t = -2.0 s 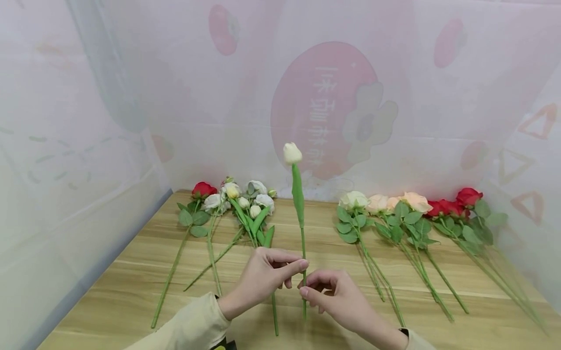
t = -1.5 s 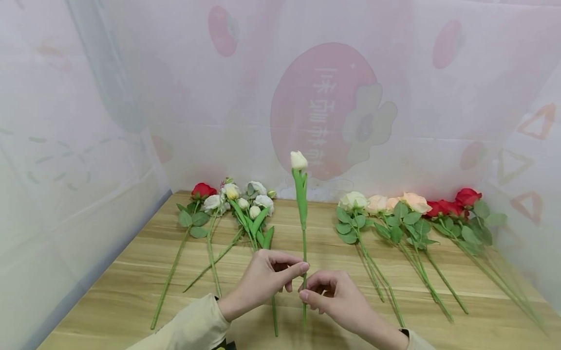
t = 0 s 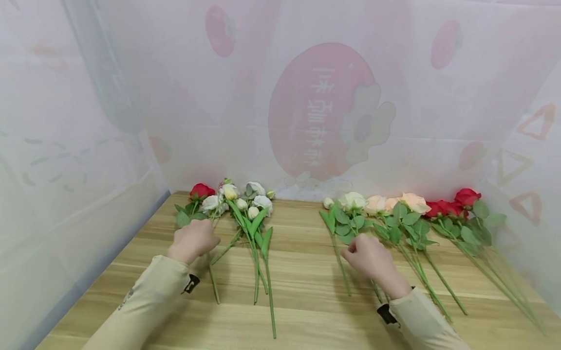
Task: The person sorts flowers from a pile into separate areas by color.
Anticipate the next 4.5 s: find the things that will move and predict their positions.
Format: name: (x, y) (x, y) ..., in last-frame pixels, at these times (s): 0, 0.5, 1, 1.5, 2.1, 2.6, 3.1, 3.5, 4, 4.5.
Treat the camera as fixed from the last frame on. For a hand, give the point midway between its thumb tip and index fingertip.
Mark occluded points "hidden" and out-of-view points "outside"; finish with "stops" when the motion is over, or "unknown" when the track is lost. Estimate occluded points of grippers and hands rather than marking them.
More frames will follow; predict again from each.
white ranunculus spray: (215, 222) (213, 227) (187, 219) (166, 198) (187, 160) (289, 191) (290, 199) (286, 216) (286, 222) (298, 231)
left hand: (206, 242) (200, 248) (178, 231) (156, 211) (182, 186) (265, 229) (281, 243) (284, 249) (277, 250) (236, 245)
right hand: (340, 256) (337, 255) (335, 254) (338, 247) (338, 247) (321, 248) (291, 274) (284, 284) (296, 276) (314, 258)

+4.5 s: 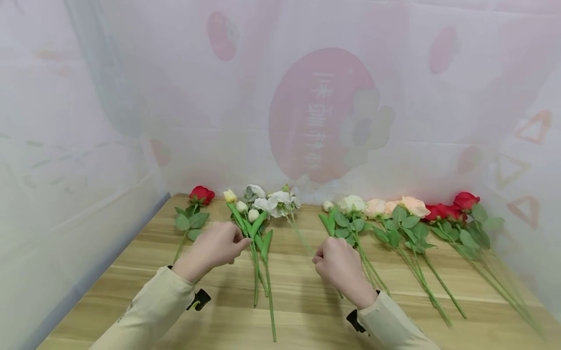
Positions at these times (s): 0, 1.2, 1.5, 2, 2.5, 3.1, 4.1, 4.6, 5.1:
white ranunculus spray: (298, 233) (290, 248) stops
white tulip: (252, 240) (252, 240) (252, 240) (249, 244) (236, 239) (228, 216) (288, 217) (309, 234) (328, 232)
left hand: (236, 247) (230, 250) (237, 258) (239, 268) (225, 256) (213, 235) (282, 255) (297, 281) (289, 275)
right hand: (313, 261) (315, 271) (321, 274) (318, 274) (318, 272) (321, 266) (297, 261) (297, 259) (321, 244)

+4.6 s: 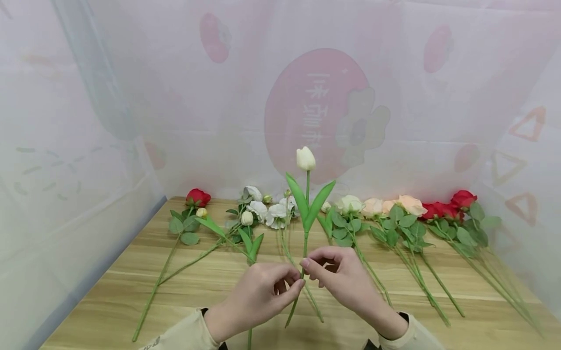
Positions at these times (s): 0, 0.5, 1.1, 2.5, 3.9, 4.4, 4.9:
white tulip: (306, 236) (325, 233) (326, 237) (319, 241) stops
yellow tulip: (225, 237) (225, 237) (225, 237) (226, 236) (222, 233) (229, 209) (261, 219)
left hand: (294, 284) (286, 277) (278, 278) (223, 242) (216, 235) (227, 215) (260, 228)
right hand: (294, 262) (318, 246) (325, 240) (322, 254) (320, 261) (310, 258) (294, 264)

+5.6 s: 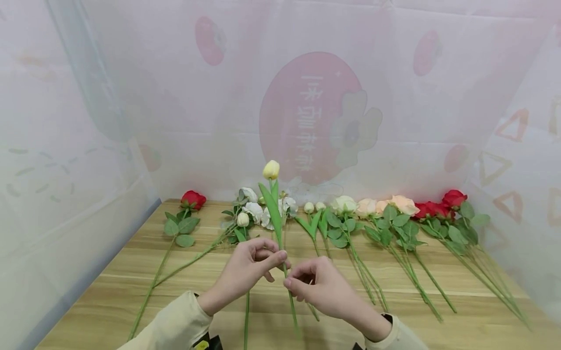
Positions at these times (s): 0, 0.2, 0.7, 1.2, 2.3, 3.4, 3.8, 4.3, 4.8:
yellow tulip: (280, 240) (287, 241) (323, 246) (325, 247) (320, 243) stops
leafy white ranunculus spray: (229, 231) (229, 231) (229, 231) (229, 231) (228, 230) (225, 219) (223, 184) (247, 192) (268, 209)
left hand: (277, 255) (278, 255) (262, 245) (258, 253) (193, 252) (187, 235) (210, 210) (251, 225) (274, 244)
right hand: (278, 285) (288, 274) (319, 260) (328, 263) (318, 254) (319, 251) (321, 248) (292, 254) (271, 271)

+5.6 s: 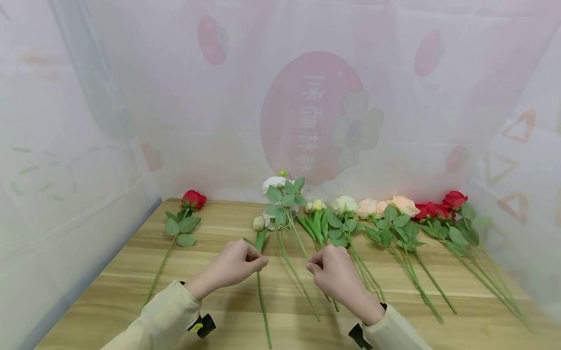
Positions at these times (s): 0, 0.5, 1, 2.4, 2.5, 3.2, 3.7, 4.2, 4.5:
leafy white ranunculus spray: (294, 228) (290, 240) stops
white tulip: (259, 274) (259, 274) (259, 274) (260, 269) (260, 270) (232, 255) (230, 209) (272, 221) (288, 239)
left hand: (257, 267) (245, 268) (245, 271) (256, 290) (254, 292) (218, 265) (220, 230) (264, 246) (280, 263)
right hand: (305, 272) (306, 268) (292, 282) (321, 270) (321, 270) (322, 270) (317, 265) (296, 266) (294, 259)

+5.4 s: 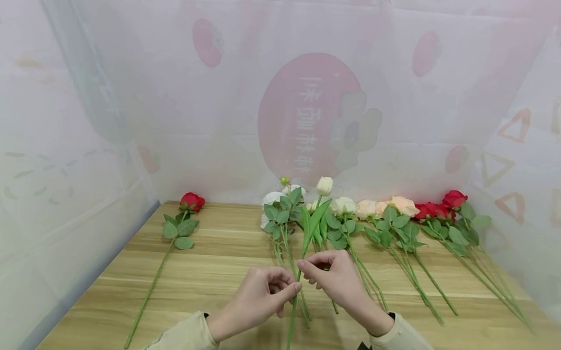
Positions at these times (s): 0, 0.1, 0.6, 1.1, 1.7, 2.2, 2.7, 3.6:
white tulip: (303, 256) (304, 256) (313, 246) (316, 243) (314, 252) stops
left hand: (292, 289) (293, 289) (270, 265) (260, 262) (256, 267) (251, 268) (252, 269) (156, 260)
right hand: (291, 265) (291, 266) (309, 253) (315, 241) (317, 249) (328, 249) (349, 249) (352, 250)

